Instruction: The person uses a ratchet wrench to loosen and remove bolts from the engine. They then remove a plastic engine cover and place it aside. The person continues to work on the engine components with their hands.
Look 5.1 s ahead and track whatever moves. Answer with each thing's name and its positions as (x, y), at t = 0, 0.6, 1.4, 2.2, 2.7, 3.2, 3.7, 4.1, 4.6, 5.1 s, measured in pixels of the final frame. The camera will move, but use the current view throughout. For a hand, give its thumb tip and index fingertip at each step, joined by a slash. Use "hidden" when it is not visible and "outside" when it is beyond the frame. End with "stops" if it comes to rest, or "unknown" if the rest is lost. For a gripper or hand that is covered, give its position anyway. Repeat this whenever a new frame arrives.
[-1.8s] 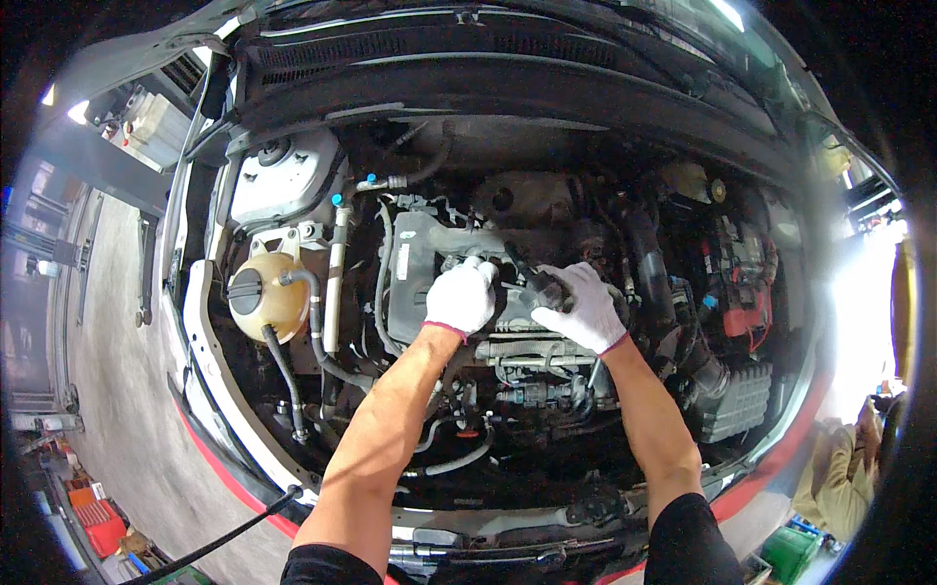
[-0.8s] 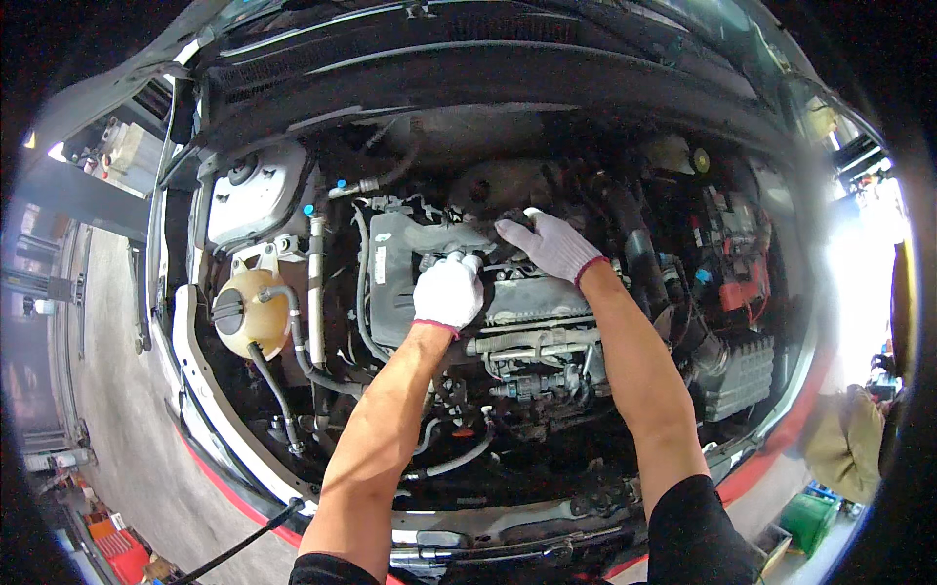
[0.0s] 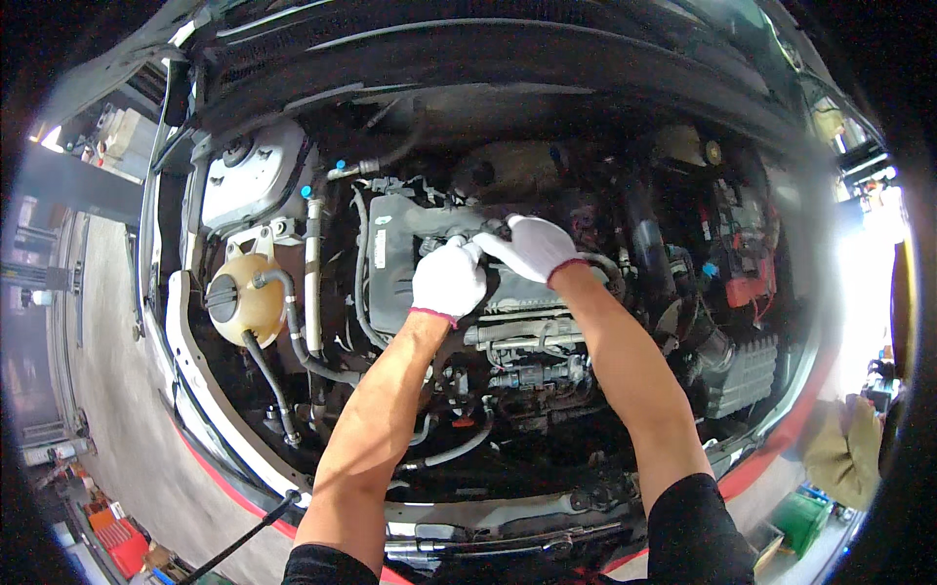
black ignition coil: (498, 230) (508, 223) (561, 197) (586, 219) (586, 224) (591, 219) (588, 224) (567, 218) (566, 215) (561, 225)
left hand: (471, 267)/(471, 259) (464, 233)/(464, 215) (479, 254)/(485, 233) (505, 206)/(500, 199) (536, 234)/(519, 235) (546, 242)/(532, 242) (545, 243)/(534, 244) (512, 236)/(515, 228) (546, 255)/(525, 242) (551, 271)/(528, 260)
right hand: (479, 237)/(512, 232) (527, 221)/(520, 215) (546, 217)/(573, 175) (569, 235)/(585, 189) (574, 237)/(584, 208) (577, 231)/(593, 203) (582, 233)/(589, 202) (553, 229)/(558, 193) (562, 226)/(576, 198) (552, 241)/(568, 199)

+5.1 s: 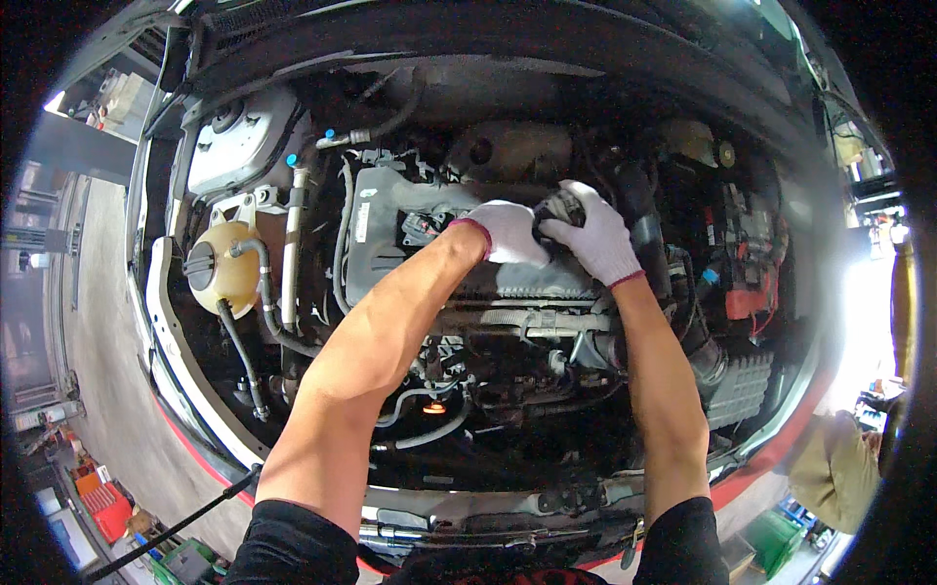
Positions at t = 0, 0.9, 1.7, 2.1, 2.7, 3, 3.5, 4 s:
small thin metal tool: hidden hidden hidden (593, 385) (498, 237) (501, 237) (499, 237) (513, 521)
left hand: (542, 258)/(520, 245) (531, 223)/(527, 205) (515, 223)/(530, 218) (510, 226)/(529, 218) (466, 226)/(465, 201) (469, 229)/(472, 209) (464, 229)/(466, 206) (492, 506)/(497, 487)
right hand: (546, 227)/(568, 184) (541, 231)/(547, 223) (698, 350)/(703, 330) (601, 399)/(602, 381) (520, 227)/(533, 219) (524, 225)/(537, 218) (521, 229)/(535, 221) (520, 530)/(535, 525)

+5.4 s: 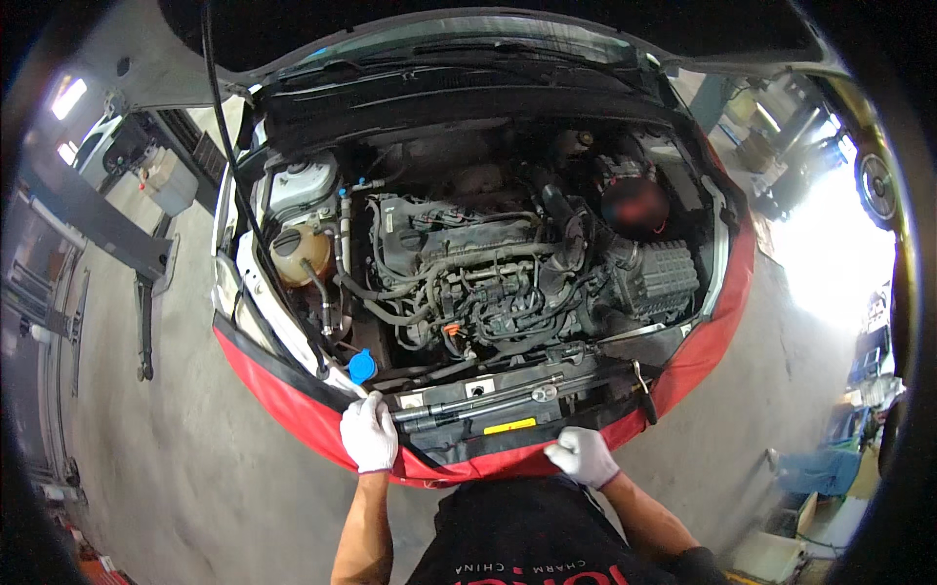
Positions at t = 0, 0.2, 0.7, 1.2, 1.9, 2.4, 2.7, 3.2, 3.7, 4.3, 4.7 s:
left hand: (382, 406)/(377, 396) (383, 409)/(378, 398) (458, 424)/(458, 411) (697, 547)/(700, 536) (627, 452)/(621, 438) (559, 324)/(547, 328) (537, 339)/(518, 352) (537, 348)/(523, 338) (574, 268)/(549, 267) (574, 260)/(550, 261) (568, 267)/(545, 267)
right hand: (550, 451)/(570, 454) (620, 464)/(625, 471) (649, 491)/(638, 501) outside/(619, 575) (640, 554)/(636, 557) (597, 579)/(585, 584) (625, 560)/(616, 564) (605, 573)/(611, 569) (600, 565)/(600, 564) (582, 577)/(580, 578) (595, 559)/(593, 558)

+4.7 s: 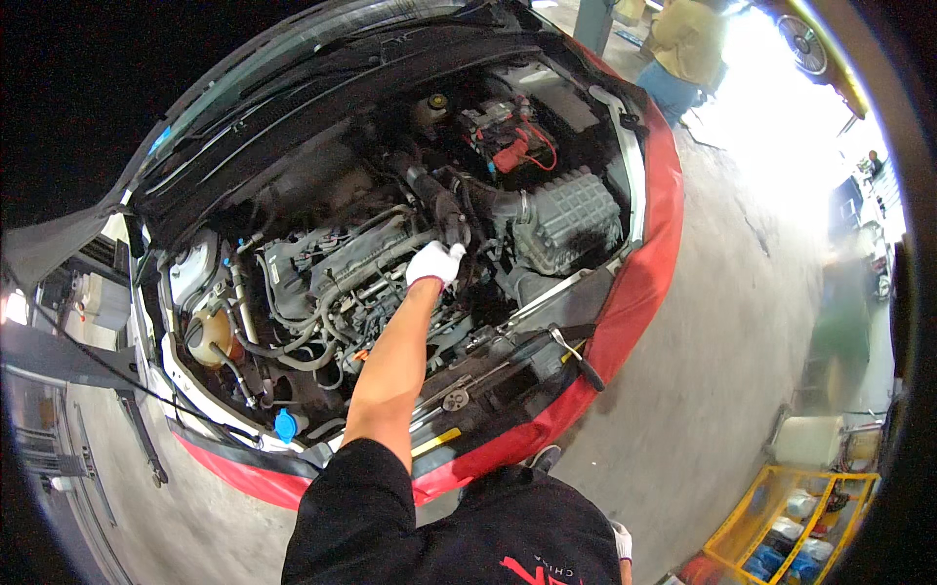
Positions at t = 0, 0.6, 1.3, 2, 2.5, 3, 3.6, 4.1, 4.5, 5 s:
left hand: (459, 246)/(440, 253) (321, 417)/(307, 414) (284, 463)/(258, 460) (273, 452)/(260, 445) stops
right hand: (607, 523)/(607, 522) (641, 483)/(635, 490) (510, 402)/(516, 396) stops

